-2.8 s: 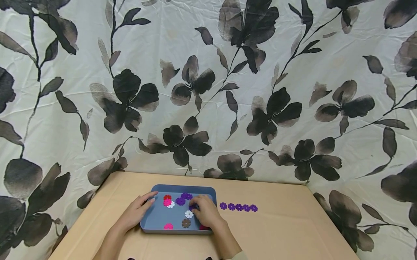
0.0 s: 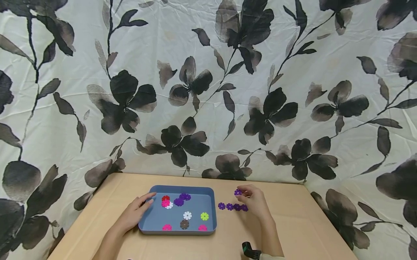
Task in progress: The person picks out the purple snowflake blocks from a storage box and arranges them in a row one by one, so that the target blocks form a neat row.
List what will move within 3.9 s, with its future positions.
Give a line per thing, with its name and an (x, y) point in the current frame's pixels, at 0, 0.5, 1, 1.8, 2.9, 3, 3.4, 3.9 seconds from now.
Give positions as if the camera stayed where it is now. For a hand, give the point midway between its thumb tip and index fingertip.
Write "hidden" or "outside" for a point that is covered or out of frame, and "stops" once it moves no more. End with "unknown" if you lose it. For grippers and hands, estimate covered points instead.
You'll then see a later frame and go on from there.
purple snowflake block: (238, 193) (249, 196) (257, 202) (259, 206) hidden hidden (259, 208) (259, 208)
right hand: (236, 194) (248, 197) (258, 203) (259, 206) (244, 193) (241, 192) (224, 192) (207, 197)

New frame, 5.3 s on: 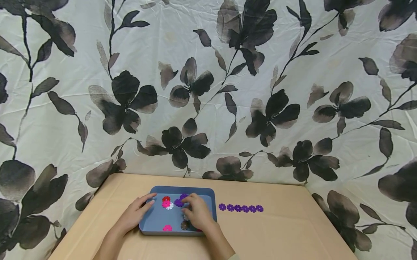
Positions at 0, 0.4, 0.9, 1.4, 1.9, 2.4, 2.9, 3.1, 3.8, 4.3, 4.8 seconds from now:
purple snowflake block: (178, 202) (178, 202) (179, 204) (180, 211) (182, 211) (193, 198) (207, 191) (214, 189) (238, 189) (257, 196) (264, 203)
right hand: (179, 207) (176, 208) (177, 210) (177, 216) (177, 215) (189, 200) (204, 192) (211, 189) (237, 191) (257, 196) (265, 205)

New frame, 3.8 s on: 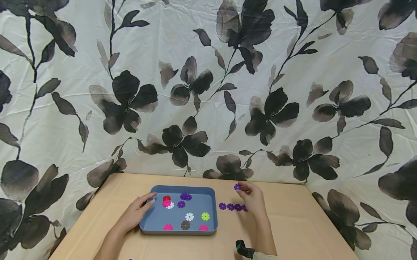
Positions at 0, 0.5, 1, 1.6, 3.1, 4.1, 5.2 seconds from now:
purple snowflake block: (237, 187) (256, 193) (264, 201) (267, 206) hidden (267, 206) (267, 206)
right hand: (237, 188) (256, 194) (264, 202) (269, 206) (259, 189) (220, 184) (181, 202)

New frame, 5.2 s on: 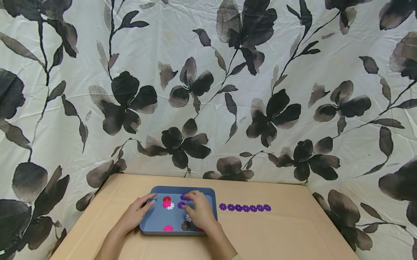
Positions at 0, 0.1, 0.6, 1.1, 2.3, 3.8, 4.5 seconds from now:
purple snowflake block: (181, 205) (181, 205) (181, 205) (185, 207) (187, 209) (214, 189) (243, 188)
right hand: (181, 203) (180, 204) (178, 207) (180, 210) (182, 213) (211, 190) (240, 188)

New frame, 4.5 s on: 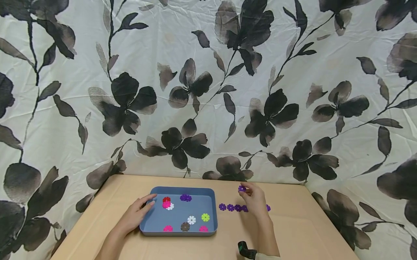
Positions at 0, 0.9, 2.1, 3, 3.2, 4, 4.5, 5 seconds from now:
purple snowflake block: (242, 189) (272, 200) (274, 208) stops
right hand: (239, 189) (272, 200) (275, 208) (277, 206) (273, 199) (231, 183) (211, 187) (195, 192)

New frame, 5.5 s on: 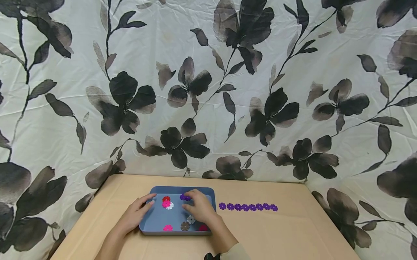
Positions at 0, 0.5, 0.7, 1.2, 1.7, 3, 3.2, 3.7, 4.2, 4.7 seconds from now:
purple snowflake block: (183, 197) (184, 198) (184, 199) (187, 200) (188, 201) (207, 198) (214, 194) (230, 191) (247, 190) (262, 192)
right hand: (182, 202) (179, 201) (181, 201) (182, 204) (183, 205) (205, 199) (212, 196) (229, 191) (246, 191) (263, 191)

